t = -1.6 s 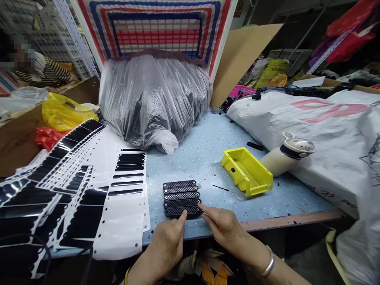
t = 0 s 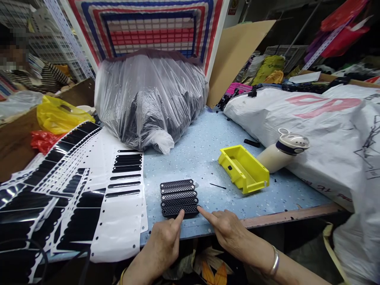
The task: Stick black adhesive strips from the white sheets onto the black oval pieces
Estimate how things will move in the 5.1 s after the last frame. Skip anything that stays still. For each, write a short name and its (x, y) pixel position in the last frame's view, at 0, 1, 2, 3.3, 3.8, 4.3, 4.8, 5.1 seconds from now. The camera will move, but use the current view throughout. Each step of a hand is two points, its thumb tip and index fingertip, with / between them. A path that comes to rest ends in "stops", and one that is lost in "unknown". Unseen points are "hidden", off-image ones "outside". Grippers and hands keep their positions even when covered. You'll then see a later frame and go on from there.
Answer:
right hand: (220, 225)/(198, 209) (198, 210)/(197, 212) (196, 207)/(198, 210) (241, 172)/(243, 173) (240, 166)/(242, 171) (179, 207)/(180, 215) (177, 202)/(179, 209) (194, 198)/(188, 200)

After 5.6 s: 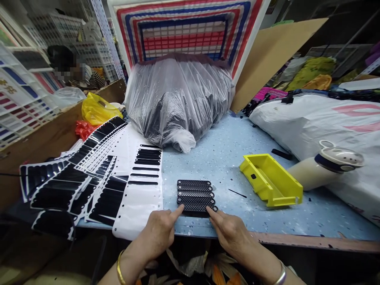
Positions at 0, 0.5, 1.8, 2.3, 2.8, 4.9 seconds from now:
white backing sheet with black strips: (142, 188) (142, 188) (140, 195) (139, 227) (135, 226) (142, 183)
black adhesive strip: (143, 183) (143, 183) (143, 183) (143, 183) (144, 215) (194, 184)
left hand: (169, 221)/(184, 206) (172, 221)/(182, 205) (121, 239)/(132, 225) (114, 239)/(126, 236) (122, 224)/(128, 221) (167, 181)/(166, 186)
right hand: (214, 219)/(203, 207) (215, 220)/(203, 207) (146, 239)/(146, 219) unknown

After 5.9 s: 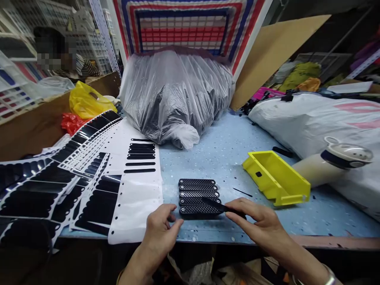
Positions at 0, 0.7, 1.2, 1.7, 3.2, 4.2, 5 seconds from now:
black oval piece: (200, 211) (198, 223) (193, 220) (192, 220) (194, 222) (195, 223) (200, 225)
black adhesive strip: (223, 207) (200, 221) (194, 218) (193, 219) (194, 220) (195, 220) (200, 223)
left hand: (177, 217)/(178, 209) (181, 222)/(187, 213) (182, 223)/(186, 217) (182, 223)/(186, 217) (183, 215)/(185, 213) (184, 213)/(184, 219) (185, 215)/(185, 220)
right hand: (228, 209)/(223, 208) (217, 220)/(207, 216) (211, 219)/(201, 216) (209, 220)/(200, 218) (208, 222)/(204, 226) (209, 225)/(201, 219) (214, 218)/(221, 226)

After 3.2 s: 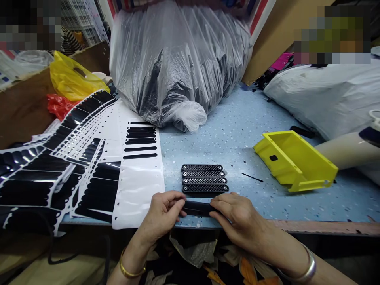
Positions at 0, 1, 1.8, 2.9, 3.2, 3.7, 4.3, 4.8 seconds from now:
white backing sheet with black strips: (139, 169) (139, 169) (139, 169) (150, 211) (148, 223) (136, 222) (141, 169) (141, 169)
black oval piece: (199, 210) (200, 211) (205, 212) (208, 210) (208, 210) (208, 210) (208, 210) (212, 212)
black adhesive strip: (199, 207) (201, 208) (206, 211) (208, 207) (208, 207) (208, 207) (208, 207) (212, 211)
black adhesive strip: (140, 156) (140, 156) (140, 156) (140, 156) (140, 156) (143, 222) (277, 184) (269, 207)
left hand: (187, 203)/(189, 200) (188, 201)/(188, 207) (189, 203)/(189, 207) (126, 254)/(130, 256) (128, 241)/(137, 245) (134, 241)/(139, 243) (121, 169)/(117, 157) (187, 209)/(197, 205)
right hand: (214, 209)/(210, 213) (216, 213)/(207, 207) (221, 206)/(228, 212) (151, 214)/(145, 202) (151, 227)/(145, 217) (127, 236)/(130, 251) (304, 194)/(289, 194) (283, 219)/(271, 206)

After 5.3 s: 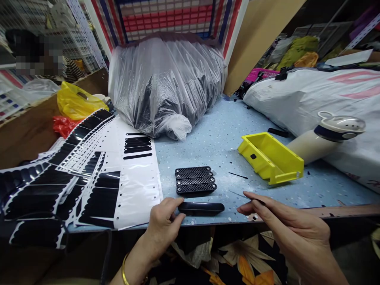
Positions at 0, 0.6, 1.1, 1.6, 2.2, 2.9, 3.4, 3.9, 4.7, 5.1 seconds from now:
black oval piece: (201, 209) (202, 209) (201, 208) (201, 208) (201, 208) (206, 212) (216, 214) (200, 209) stops
black oval piece: (197, 188) (197, 188) (197, 188) (197, 188) (197, 188) (197, 188) (197, 188) (197, 191) (197, 197) (197, 196)
black adhesive strip: (201, 207) (202, 208) (201, 206) (201, 206) (201, 206) (206, 209) (215, 211) (199, 207) stops
black adhesive strip: (248, 198) (256, 201) (229, 235) (194, 234) (192, 217) (239, 184) (257, 204) (210, 183) (187, 182) (187, 181)
left hand: (179, 210)/(186, 202) (186, 208)/(194, 212) (180, 214)/(182, 232) (172, 211)/(172, 227) (184, 219)/(188, 238) (191, 206)/(187, 205) (200, 198)/(203, 200) (179, 195)/(182, 193) (181, 195)/(186, 190) (181, 195)/(186, 190)
right hand: (251, 200)/(244, 192) (255, 206)/(247, 200) (240, 260)/(223, 258) (223, 245)/(217, 227) (222, 229)/(208, 219) (229, 194)/(224, 191) (236, 202)/(230, 198) (217, 189)/(211, 189) (211, 194)/(203, 190) (210, 193)/(201, 191)

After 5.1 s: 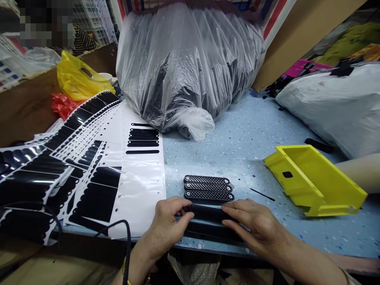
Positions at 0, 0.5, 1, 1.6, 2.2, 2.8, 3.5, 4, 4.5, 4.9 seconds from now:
black adhesive strip: (208, 211) (207, 212) (207, 212) (208, 213) (209, 214) (209, 213) (210, 213) (211, 213) (212, 214) (216, 213)
left hand: (189, 211)/(195, 205) (190, 210)/(195, 205) (189, 203)/(194, 210) (189, 204)/(193, 210) (191, 205)/(198, 204) (191, 212)/(198, 204) stops
right hand: (228, 216)/(215, 210) (226, 216)/(217, 217) (225, 216)/(219, 219) (226, 220)/(217, 211) (231, 221)/(217, 210) (231, 219)/(217, 210) (228, 221)/(217, 209) (230, 223)/(218, 210) (233, 225)/(221, 210) (252, 218)/(243, 209)

